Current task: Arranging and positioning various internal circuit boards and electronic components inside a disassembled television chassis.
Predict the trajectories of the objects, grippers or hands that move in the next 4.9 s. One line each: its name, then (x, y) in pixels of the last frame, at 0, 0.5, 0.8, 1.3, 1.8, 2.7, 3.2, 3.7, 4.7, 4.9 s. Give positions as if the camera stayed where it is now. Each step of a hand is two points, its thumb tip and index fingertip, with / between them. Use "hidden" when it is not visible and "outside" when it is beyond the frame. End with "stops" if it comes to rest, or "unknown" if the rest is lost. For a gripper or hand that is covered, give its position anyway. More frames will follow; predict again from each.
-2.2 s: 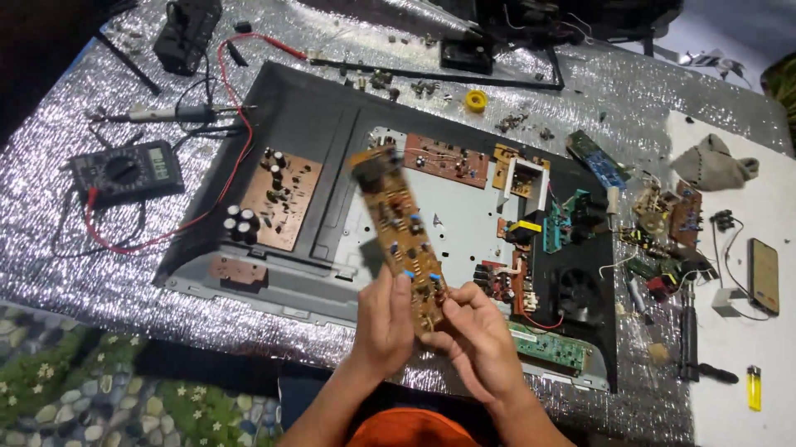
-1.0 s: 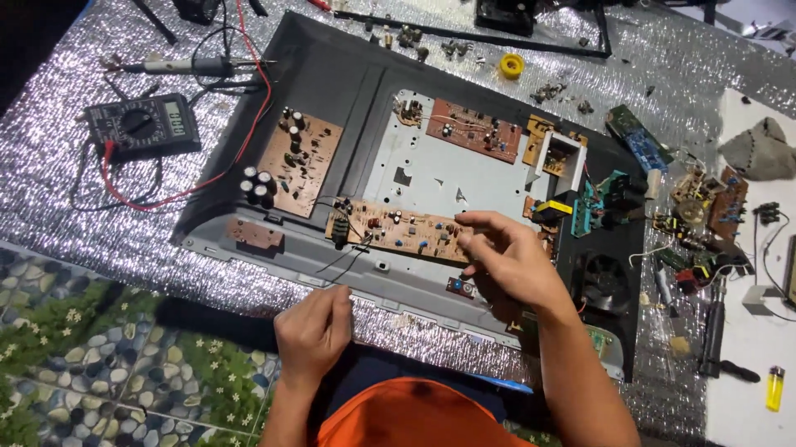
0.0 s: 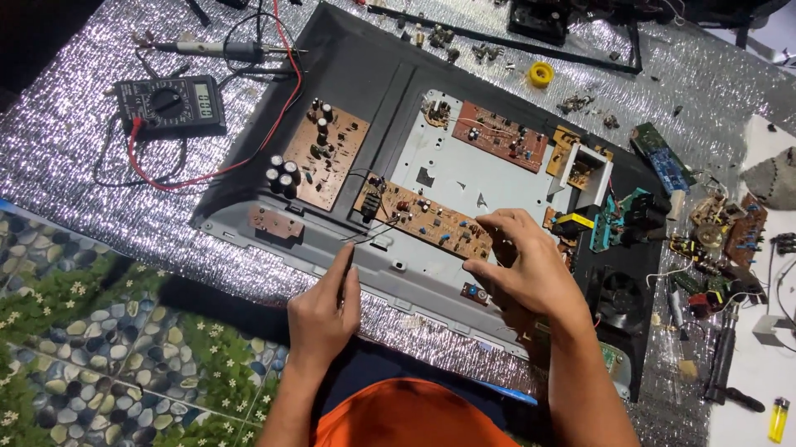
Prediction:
long tan circuit board: (427, 220) (427, 219) (426, 218) (427, 218) (427, 222) (430, 220) (429, 227) (447, 219) (508, 178) (499, 178)
left hand: (347, 273)/(345, 244) (359, 265)/(355, 234) (380, 269)/(350, 222) (368, 247)/(366, 241) (411, 237)/(411, 238) (379, 242)/(373, 259) (319, 258)/(324, 273) stops
right hand: (469, 269)/(479, 223) (468, 264)/(478, 217) (470, 264)/(478, 216) (472, 263)/(476, 216) (473, 263)/(477, 210) (470, 260)/(475, 219) (478, 262)/(479, 222) (483, 255)/(493, 215) (550, 216)/(557, 173) (536, 222)/(543, 176)

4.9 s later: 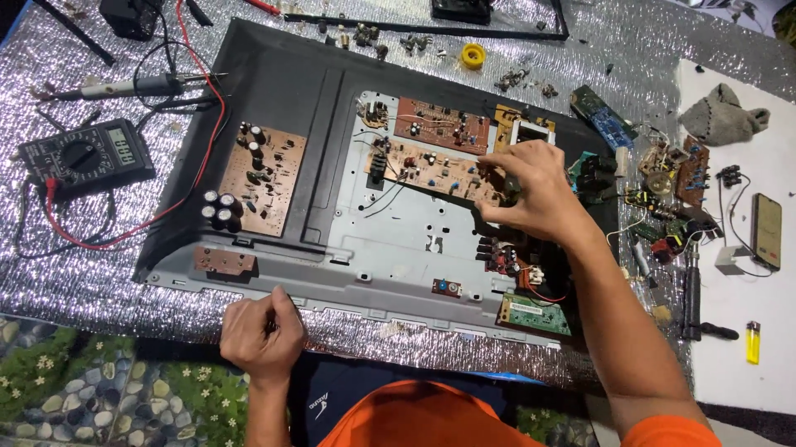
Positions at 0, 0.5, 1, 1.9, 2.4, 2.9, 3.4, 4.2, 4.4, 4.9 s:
right hand: (483, 209)/(481, 162) (479, 198)/(472, 150) (484, 198)/(481, 145) (511, 192)/(508, 136) (503, 204)/(497, 149) (579, 163)/(575, 131) (559, 230)/(558, 220) (537, 226)/(539, 223) (548, 227)/(546, 208) (538, 250)/(544, 244)

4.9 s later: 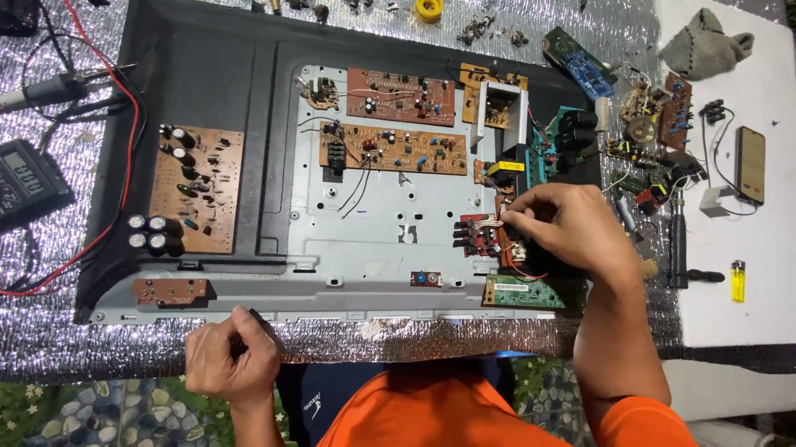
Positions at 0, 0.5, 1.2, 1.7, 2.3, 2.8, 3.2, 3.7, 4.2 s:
thin white wire: (496, 196) (505, 192) (491, 215) (518, 167) (517, 164) (502, 192) (507, 209) (512, 222) (520, 212)
right hand: (512, 219)/(518, 210) (529, 213)/(524, 205) (526, 238)/(509, 218) (555, 177)/(546, 158) (546, 161)/(541, 144) (520, 218)/(517, 197) (515, 234)/(515, 205) (519, 239)/(514, 226) (542, 234)/(537, 213)

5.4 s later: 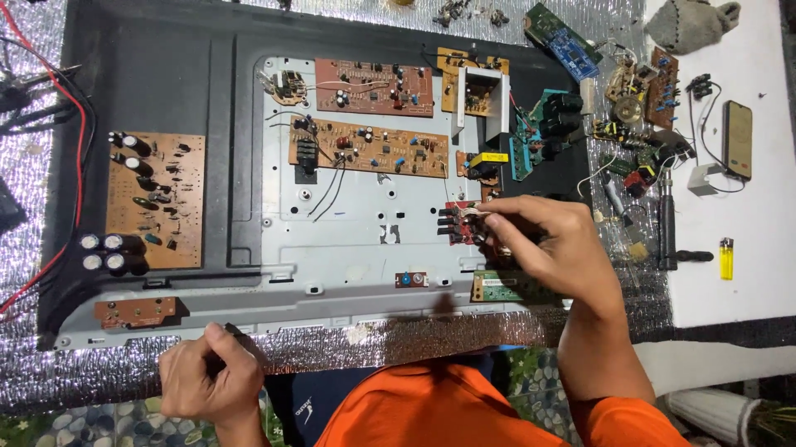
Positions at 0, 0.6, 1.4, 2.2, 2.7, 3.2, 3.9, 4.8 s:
thin white wire: (471, 210) (470, 205) (503, 181) (498, 186) (493, 190) (494, 189) (492, 191) (489, 202)
right hand: (495, 223)/(484, 204) (491, 206)/(482, 193) (515, 204)/(511, 180) (512, 201)/(511, 178) (504, 205)/(504, 182) (511, 204)/(511, 182) (507, 206)/(506, 184) (499, 214)/(491, 191)

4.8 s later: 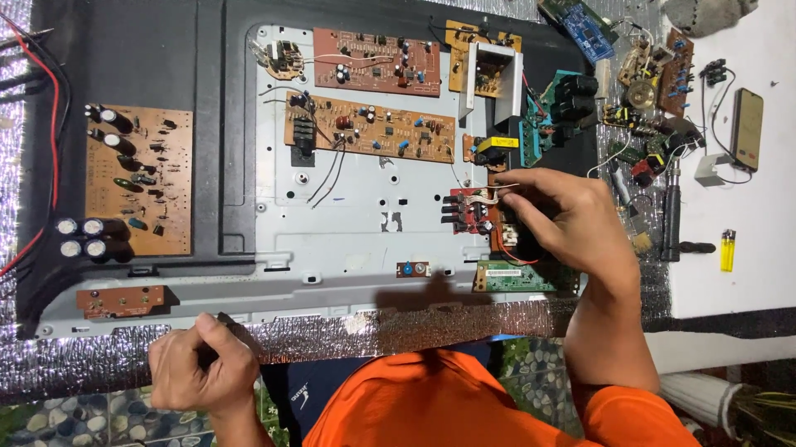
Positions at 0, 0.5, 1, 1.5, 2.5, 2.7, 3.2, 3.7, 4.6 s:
thin white wire: (500, 186) (498, 190) (494, 188) (510, 192) (504, 178) (501, 178) (504, 175) stops
right hand: (509, 199)/(502, 174) (507, 202)/(498, 168) (519, 208)/(499, 171) (538, 214)/(532, 179) (522, 206)/(524, 170) (519, 206)/(519, 168) (523, 204)/(525, 160) (529, 200)/(536, 152) (532, 203)/(537, 153)

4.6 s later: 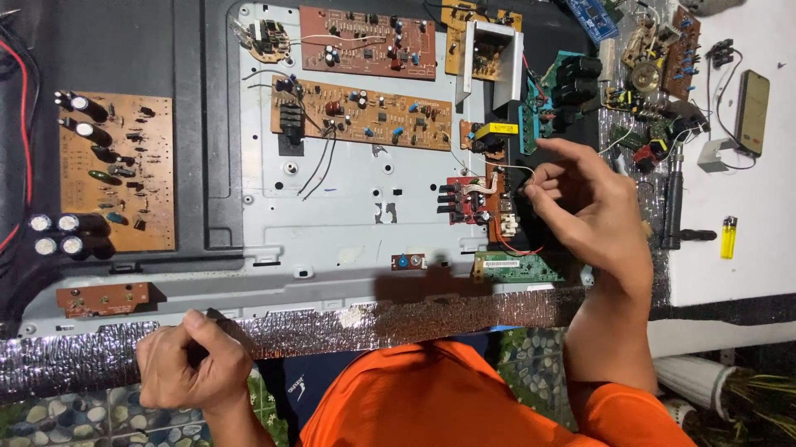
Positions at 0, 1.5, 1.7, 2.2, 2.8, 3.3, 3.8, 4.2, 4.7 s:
thin white wire: (510, 166) (503, 174) (502, 175) (507, 173) (505, 176) (501, 186) (498, 191) (492, 198) (506, 182)
right hand: (532, 195)/(539, 144) (526, 208)/(532, 148) (525, 207)/(531, 147) (529, 204)/(535, 144) (530, 205)/(536, 144) (529, 220)/(531, 154) (523, 217)/(531, 152) (518, 222)/(520, 160) (529, 215)/(534, 156)

